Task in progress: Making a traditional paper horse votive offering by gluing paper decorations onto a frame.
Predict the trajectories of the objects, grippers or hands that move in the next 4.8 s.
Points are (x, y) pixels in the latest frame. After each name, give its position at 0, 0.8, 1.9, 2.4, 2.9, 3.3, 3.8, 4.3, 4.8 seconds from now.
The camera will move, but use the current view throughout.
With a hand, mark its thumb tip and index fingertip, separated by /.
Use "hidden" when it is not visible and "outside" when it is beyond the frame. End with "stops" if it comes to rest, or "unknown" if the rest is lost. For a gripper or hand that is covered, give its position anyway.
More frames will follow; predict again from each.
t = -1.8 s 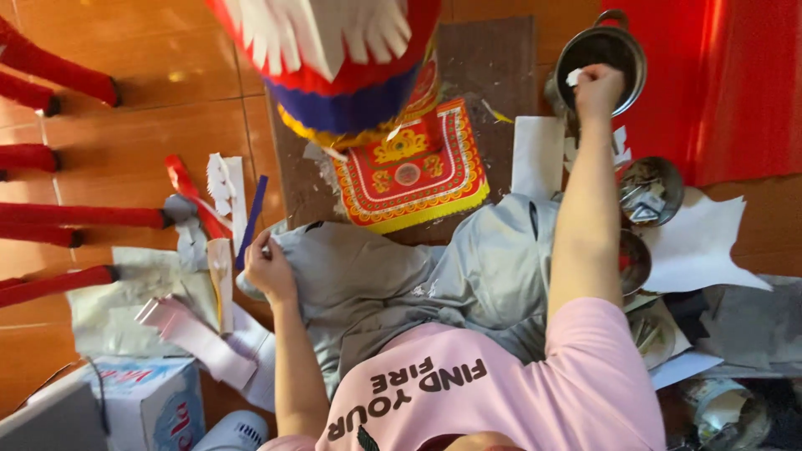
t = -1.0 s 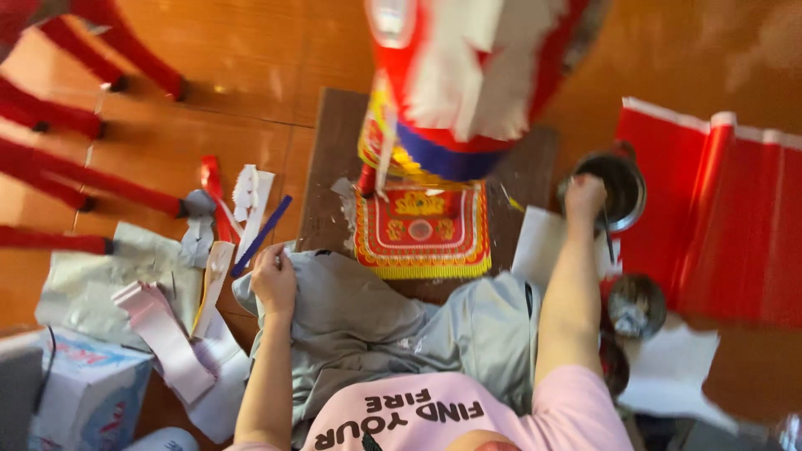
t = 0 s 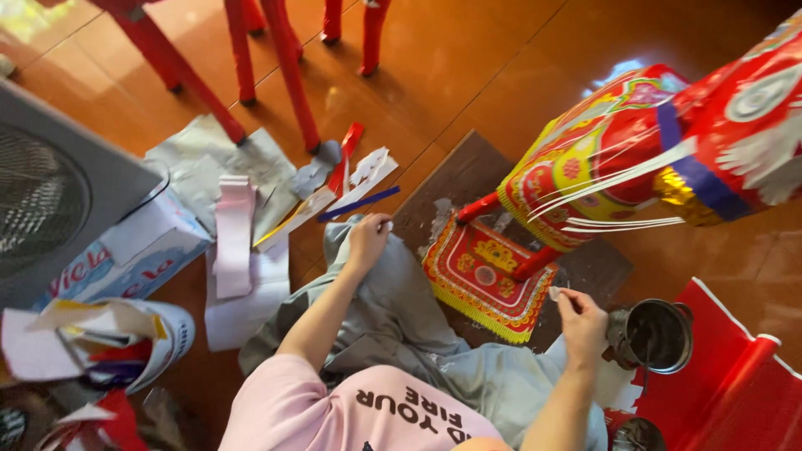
small white paper cutout: (555, 293) (489, 320) (480, 319) (488, 317) (488, 320) (480, 324) (481, 322) (473, 325) (458, 314)
small white paper cutout: (387, 225) (405, 241) (402, 244) (372, 116) (409, 233) (410, 251) (412, 251) (422, 268) (445, 294)
left hand: (386, 222)/(388, 217) (407, 238)/(409, 228) (404, 240)/(405, 229) (369, 113)/(365, 99) (408, 230)/(411, 224) (410, 248)/(412, 242) (412, 249)/(414, 243) (422, 265)/(424, 259) (443, 291)/(447, 287)
right hand: (563, 294)/(565, 288) (493, 322)/(489, 317) (485, 321)/(483, 316) (492, 319)/(489, 314) (492, 323)/(490, 317) (485, 326)/(483, 320) (486, 323)/(484, 318) (478, 326)/(475, 319) (464, 315)/(462, 311)

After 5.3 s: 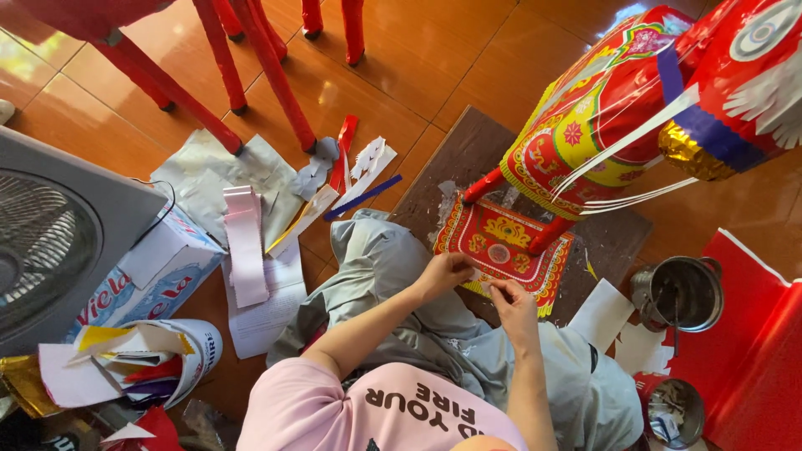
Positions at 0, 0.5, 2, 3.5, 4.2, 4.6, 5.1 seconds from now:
small white paper cutout: (486, 284) (488, 282) (485, 290) (493, 237) (486, 230) (502, 228) (490, 248)
small white paper cutout: (475, 274) (479, 275) (464, 278) (475, 231) (483, 228) (478, 228) (486, 245)
left hand: (472, 271)/(476, 268) (476, 274)/(480, 271) (462, 276)/(468, 272) (470, 232)/(474, 224) (476, 234)/(485, 228) (472, 229)/(479, 223) (483, 245)/(491, 242)
right hand: (490, 287)/(487, 282) (491, 285)/(490, 279) (489, 290)/(487, 284) (500, 239)/(497, 234) (483, 242)/(482, 230) (507, 239)/(506, 226) (488, 261)/(490, 244)

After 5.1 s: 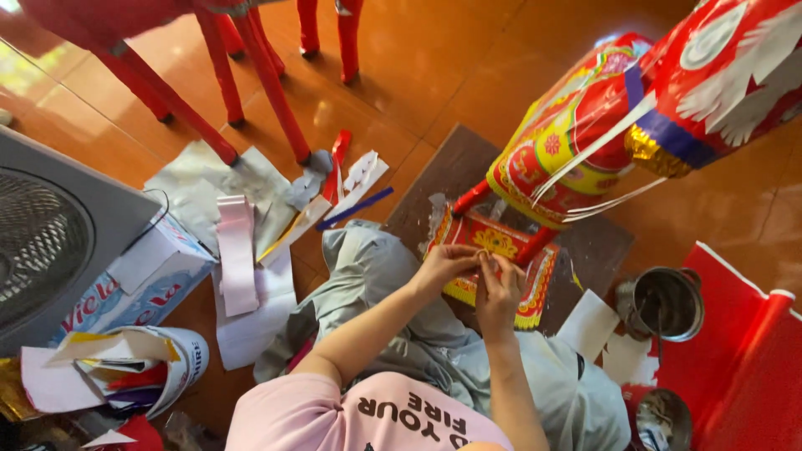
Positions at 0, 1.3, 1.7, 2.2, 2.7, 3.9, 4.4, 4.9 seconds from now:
small white paper cutout: (484, 256) (470, 265) (510, 274) (529, 279) (555, 259) (689, 121) (681, 124) hidden
small white paper cutout: (479, 254) (462, 263) (460, 251) (457, 248) (463, 199) (606, 63) (614, 65) hidden
left hand: (476, 255)/(483, 252) (462, 265)/(467, 263) (460, 251)/(463, 245) (458, 246)/(456, 243) (461, 202)/(464, 196) (589, 79)/(600, 56) (583, 106)/(607, 76) (538, 93)/(563, 69)
right hand: (482, 269)/(483, 252) (473, 277)/(470, 261) (511, 279)/(511, 270) (529, 280)/(530, 273) (556, 264)/(555, 256) (681, 128)/(698, 109) (692, 124)/(697, 113) (686, 129)/(690, 117)

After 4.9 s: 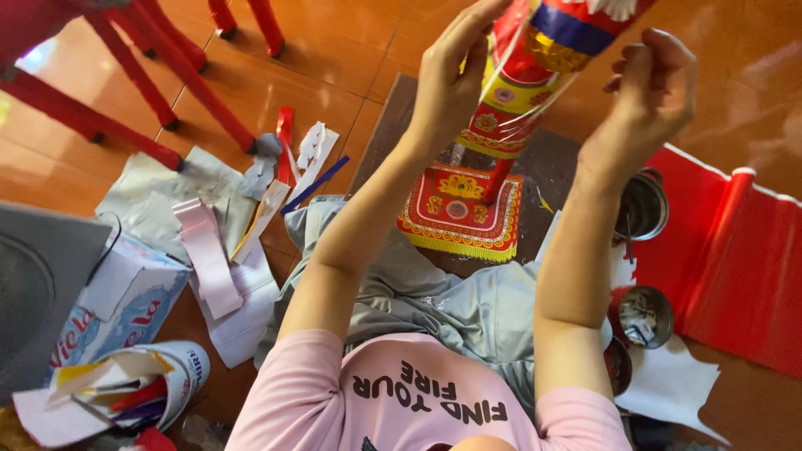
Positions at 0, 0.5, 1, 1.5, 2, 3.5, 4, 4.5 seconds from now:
left hand: (483, 37)/(502, 5) (483, 67)/(505, 29) (412, 155)/(420, 151) (441, 210)/(447, 209) (424, 206)/(430, 204) (576, 43)/outside (574, 57)/outside (582, 59)/outside
right hand: (644, 49)/(647, 35) (623, 41)/(612, 49) (661, 280)/(664, 286) (604, 377)/(598, 378) unknown

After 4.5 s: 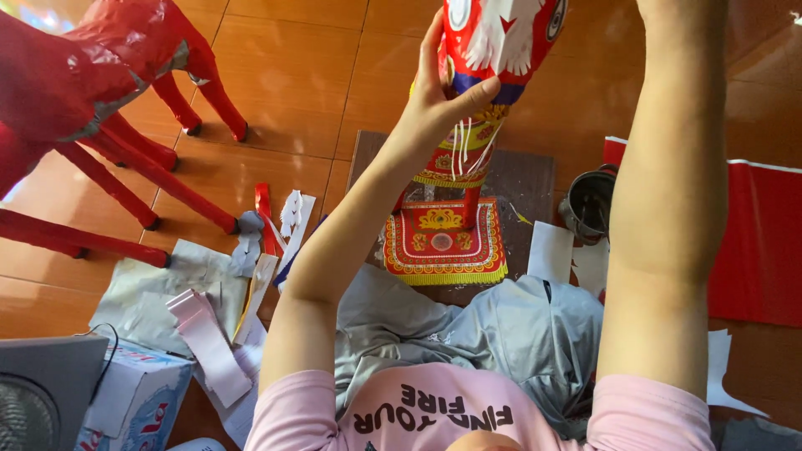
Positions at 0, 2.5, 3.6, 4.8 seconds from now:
left hand: (491, 86)/(444, 11) (419, 166)/(418, 131) (364, 235)/(366, 232) (364, 236)/(365, 233)
right hand: outside (723, 297)/(713, 289) unknown

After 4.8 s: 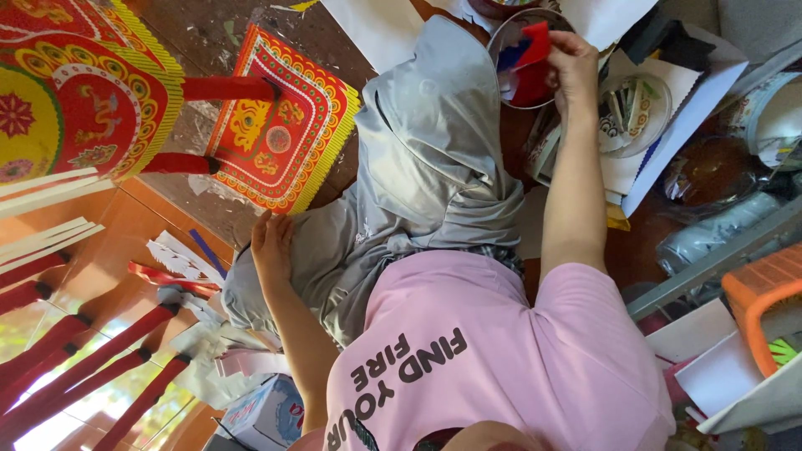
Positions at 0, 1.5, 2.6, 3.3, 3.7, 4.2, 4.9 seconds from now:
pointed red paper pieces: (535, 44) (395, 119) (332, 177) (320, 145) (326, 162) (334, 169) (325, 167)
left hand: (269, 221)/(270, 211) (394, 157)/(379, 125) (318, 178)/(320, 170) (305, 154)/(305, 153) (319, 161)/(325, 157) (324, 165)/(327, 159) (307, 167)/(308, 159)
right hand: (544, 47)/(544, 35) (396, 157)/(389, 147) outside (288, 98)/(255, 97) (314, 160)/(295, 165) (341, 137)/(329, 136) outside

